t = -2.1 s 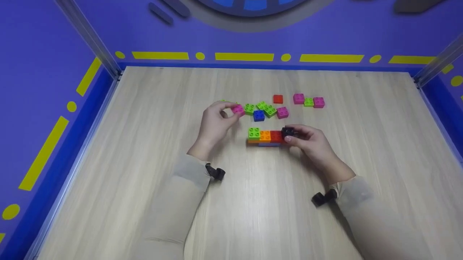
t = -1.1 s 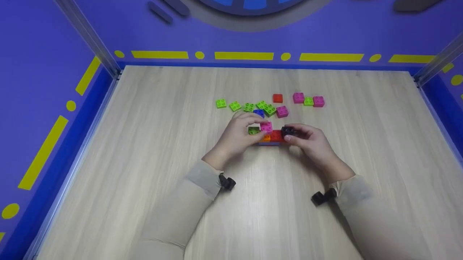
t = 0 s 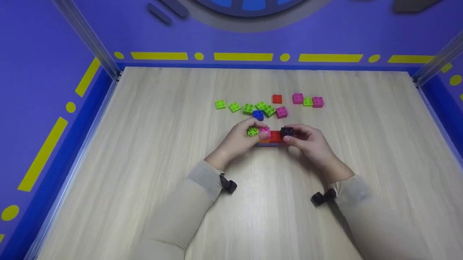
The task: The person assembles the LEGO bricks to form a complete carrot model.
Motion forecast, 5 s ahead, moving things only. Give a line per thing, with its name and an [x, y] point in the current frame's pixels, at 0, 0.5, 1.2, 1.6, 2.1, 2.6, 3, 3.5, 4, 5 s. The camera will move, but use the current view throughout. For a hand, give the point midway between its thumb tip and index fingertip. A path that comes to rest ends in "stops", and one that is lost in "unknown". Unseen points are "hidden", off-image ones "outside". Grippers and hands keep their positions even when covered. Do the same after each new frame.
pink square brick: [281, 113] [281, 113] [281, 113] [281, 113] [281, 113] [282, 114] [285, 113] [282, 116] [278, 126] [276, 132]
right hand: [286, 136] [286, 136] [295, 105] [290, 106] [285, 114] [286, 117] [288, 114] [284, 118] [280, 127] [278, 135]

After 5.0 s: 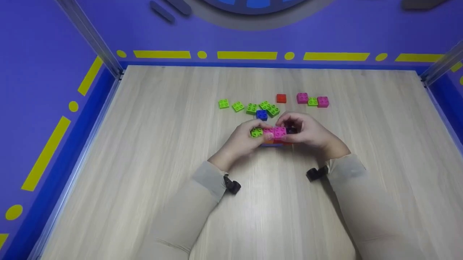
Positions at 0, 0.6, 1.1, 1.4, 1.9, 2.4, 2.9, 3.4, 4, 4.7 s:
left hand: [275, 134] [275, 134] [275, 134] [274, 134] [274, 134] [271, 131] [253, 109] [255, 109] [253, 111] [251, 115]

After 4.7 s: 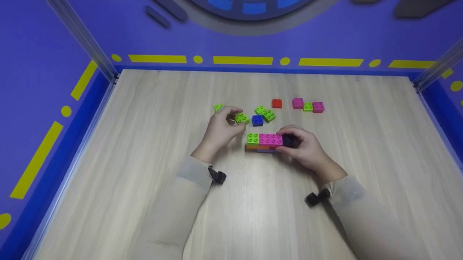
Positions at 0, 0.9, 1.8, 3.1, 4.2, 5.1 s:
lime green square brick: [242, 118] [258, 132] stops
left hand: [247, 120] [264, 135] stops
right hand: [279, 144] [279, 145] [279, 144] [280, 144] [278, 117] [278, 124]

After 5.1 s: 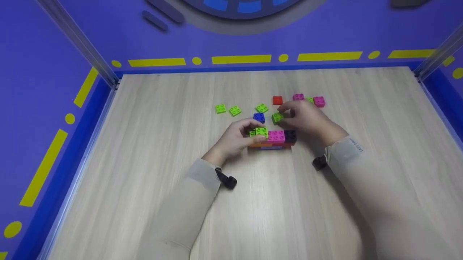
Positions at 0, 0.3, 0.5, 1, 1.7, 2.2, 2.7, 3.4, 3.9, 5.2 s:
lime green square brick: [277, 118] [283, 116] [287, 116] [292, 121] [287, 132] stops
left hand: [268, 135] [268, 135] [268, 135] [268, 135] [268, 135] [268, 134] [268, 135] [268, 136] [268, 136] [259, 119]
right hand: [280, 121] [286, 120] [289, 120] [295, 125] [290, 135] [289, 135] stops

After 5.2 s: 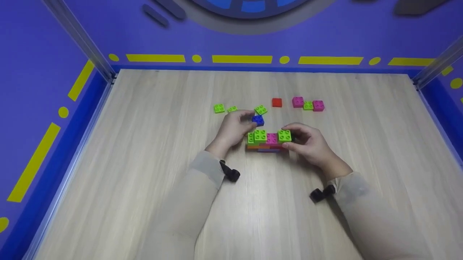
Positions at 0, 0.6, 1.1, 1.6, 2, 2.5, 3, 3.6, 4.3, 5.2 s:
blue square brick: [258, 121] [257, 121] [258, 114] [270, 123] [272, 129] [272, 134] stops
left hand: [258, 121] [257, 123] [260, 117] [271, 126] [273, 132] [273, 136] [276, 138] stops

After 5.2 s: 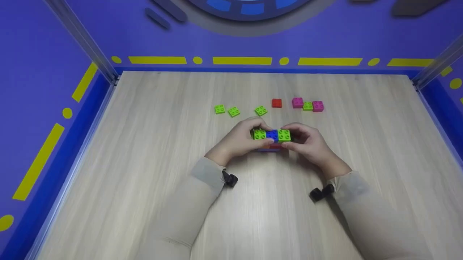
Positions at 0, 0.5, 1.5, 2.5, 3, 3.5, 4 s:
pink square brick: [297, 103] [297, 103] [297, 103] [294, 100] [288, 106] [282, 116] [270, 127]
right hand: [284, 139] [284, 139] [307, 102] [297, 102] [293, 108] [287, 118] [275, 129]

